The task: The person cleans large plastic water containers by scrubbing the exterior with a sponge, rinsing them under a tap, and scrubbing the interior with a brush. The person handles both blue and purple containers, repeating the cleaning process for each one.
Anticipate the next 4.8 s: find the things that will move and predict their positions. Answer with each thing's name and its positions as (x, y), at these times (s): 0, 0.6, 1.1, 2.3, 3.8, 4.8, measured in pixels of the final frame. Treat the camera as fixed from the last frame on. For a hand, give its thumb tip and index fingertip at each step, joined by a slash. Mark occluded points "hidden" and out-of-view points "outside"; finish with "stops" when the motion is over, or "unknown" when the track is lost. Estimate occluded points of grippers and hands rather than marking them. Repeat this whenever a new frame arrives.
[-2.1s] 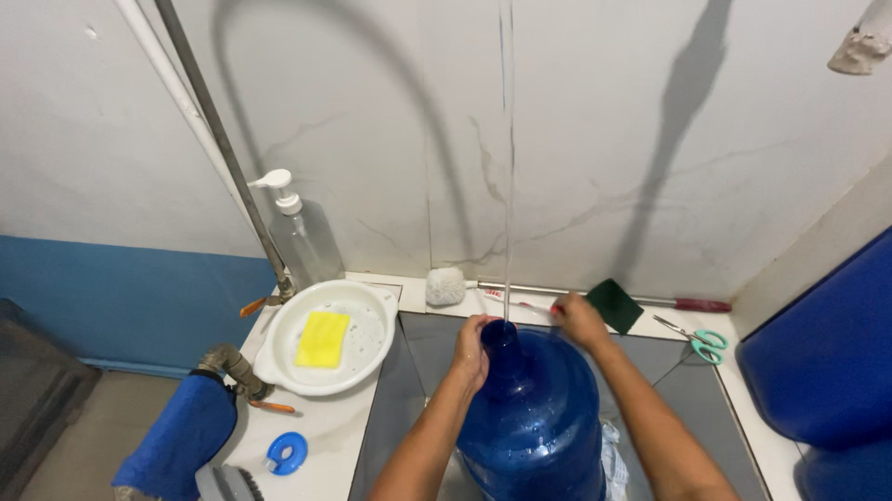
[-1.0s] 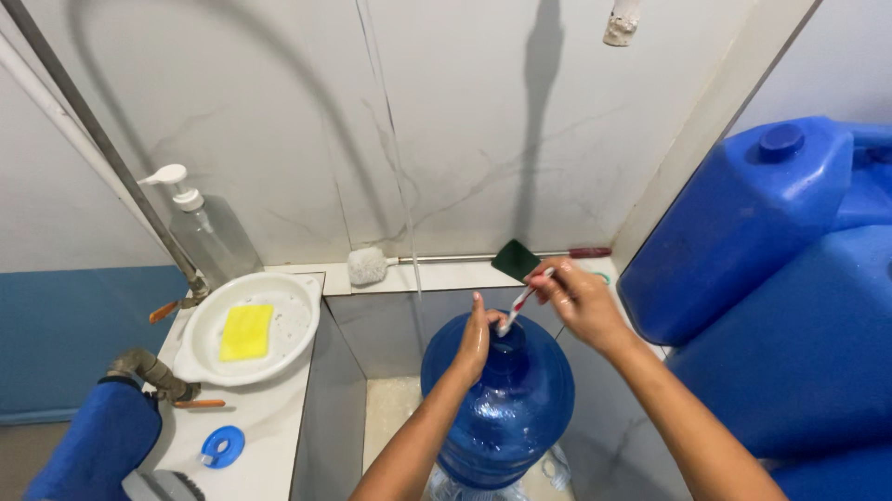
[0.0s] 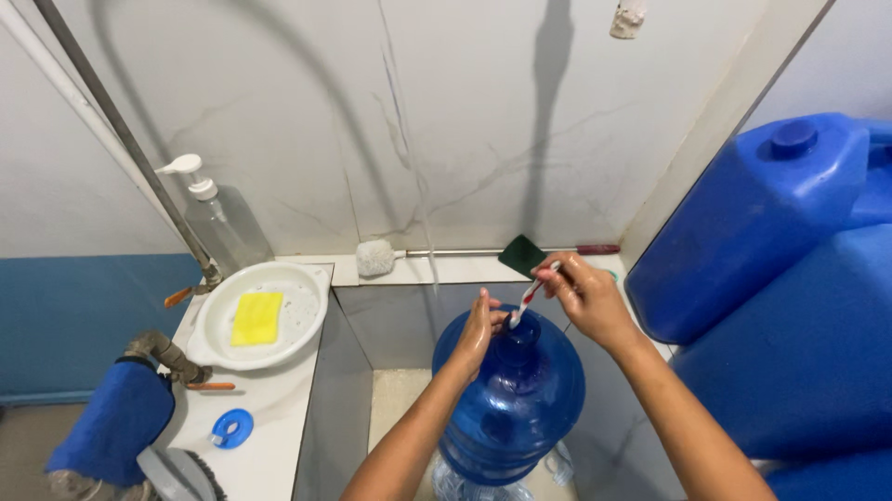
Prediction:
large blue round water jug: (507, 392) (499, 389) (491, 388) (450, 390) (461, 377) (468, 375)
red and white toothbrush: (532, 292) (508, 300) (502, 289) (429, 264) stops
left hand: (482, 293)/(506, 309) (474, 282)/(499, 307) (465, 288)/(494, 304) (405, 345)/(397, 328) (422, 302)/(432, 301) (244, 293)/(221, 294)
right hand: (536, 287)/(531, 281) (516, 298)/(514, 292) (510, 281)/(507, 280) (439, 272)/(435, 277) (427, 261)/(425, 268) (428, 296)/(451, 269)

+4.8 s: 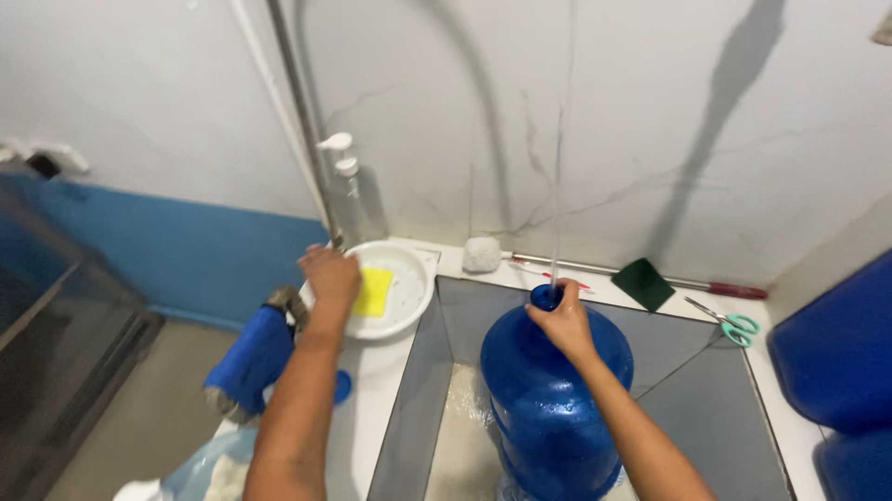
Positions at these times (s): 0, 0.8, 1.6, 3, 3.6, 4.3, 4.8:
large blue round water jug: (555, 397) (603, 397) (673, 357) (584, 413) (590, 359) (492, 412) (490, 418)
left hand: (356, 260)/(335, 256) (482, 340)/(483, 347) (468, 328)/(482, 335) (437, 319)/(452, 328) (421, 316)/(445, 319) (392, 382)/(397, 380) (420, 394)/(398, 382)
right hand: (529, 305)/(559, 282) (687, 300)/(734, 294) outside (845, 375)/(831, 377) (861, 349)/(861, 352) (574, 381)/(550, 384) (559, 410)/(537, 415)

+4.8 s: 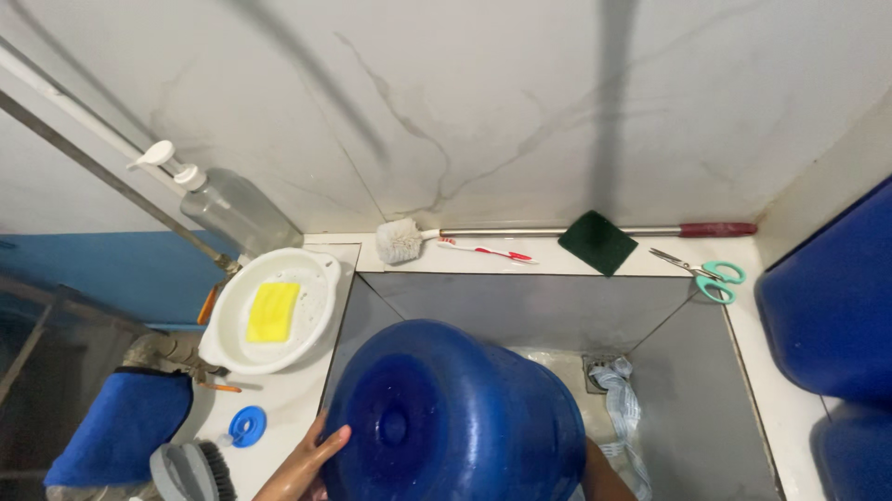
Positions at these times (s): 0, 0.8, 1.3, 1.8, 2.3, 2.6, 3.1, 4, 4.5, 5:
large blue round water jug: (453, 420) (555, 421) (531, 434) (535, 440) (535, 433) (514, 413) (540, 366) (580, 451) (582, 423) (562, 403)
dark green scouring pad: (598, 242) (598, 242) (598, 242) (598, 242) (598, 242) (598, 242) (592, 234) (592, 338) (603, 367) (613, 395)
orange tap lever: (208, 306) (208, 306) (208, 306) (208, 306) (214, 285) (194, 293) stops
orange valve lever: (223, 387) (223, 387) (214, 399) (192, 375) stops
left hand: (349, 426)/(338, 406) (438, 374)/(435, 365) (219, 371)/(233, 374) (242, 305)/(255, 306) (231, 270)/(218, 278) (434, 321)/(424, 303) (511, 298)/(497, 273) (541, 375)/(514, 334) (552, 347)/(527, 313) (524, 331)/(510, 300)
right hand: (540, 388)/(517, 397) (637, 345)/(631, 343) (559, 391)/(586, 344) (561, 401)/(583, 350) (543, 398)/(561, 346) (512, 374)/(517, 326) (581, 259)/(594, 230) (573, 336)/(580, 308) (558, 434)/(580, 391) (584, 417)/(599, 371)

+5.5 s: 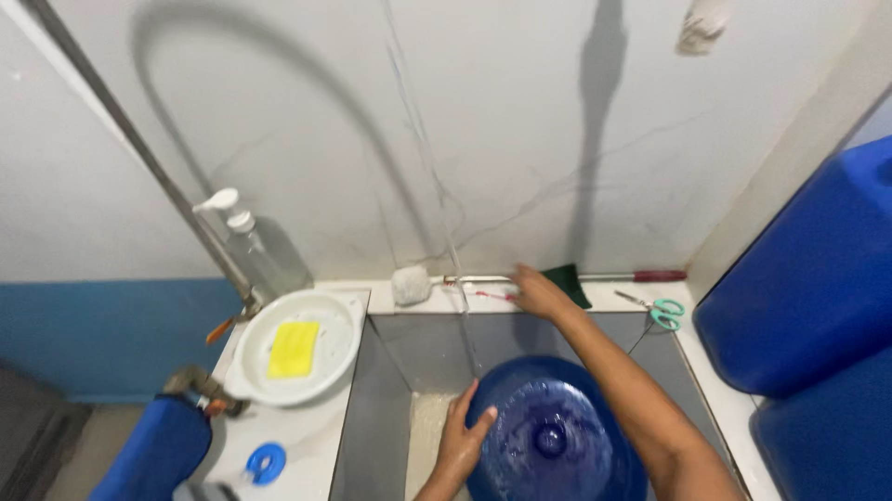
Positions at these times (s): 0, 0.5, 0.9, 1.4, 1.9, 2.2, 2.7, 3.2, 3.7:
large blue round water jug: (553, 436) (504, 417) (490, 410) (495, 421) (502, 427) (532, 426) (542, 435) (539, 453) (540, 463)
orange valve lever: (216, 408) (216, 408) (216, 408) (216, 408) (216, 408) (216, 408) (237, 396) (253, 408) (253, 408)
left hand: (488, 406)/(469, 377) (441, 406)/(415, 402) (432, 393)/(404, 396) (477, 345)/(443, 328) (507, 376)/(490, 344) (346, 401)/(345, 397) (269, 411)/(261, 405) (253, 324)/(237, 330) (440, 365)/(425, 369)
right hand: (509, 289)/(504, 272) (462, 318)/(456, 329) (460, 313)/(458, 326) (457, 310)/(455, 319) (467, 329)/(471, 335) (550, 402)/(561, 363) (546, 402)/(574, 375) (552, 424)/(583, 397) (591, 449)/(635, 422)

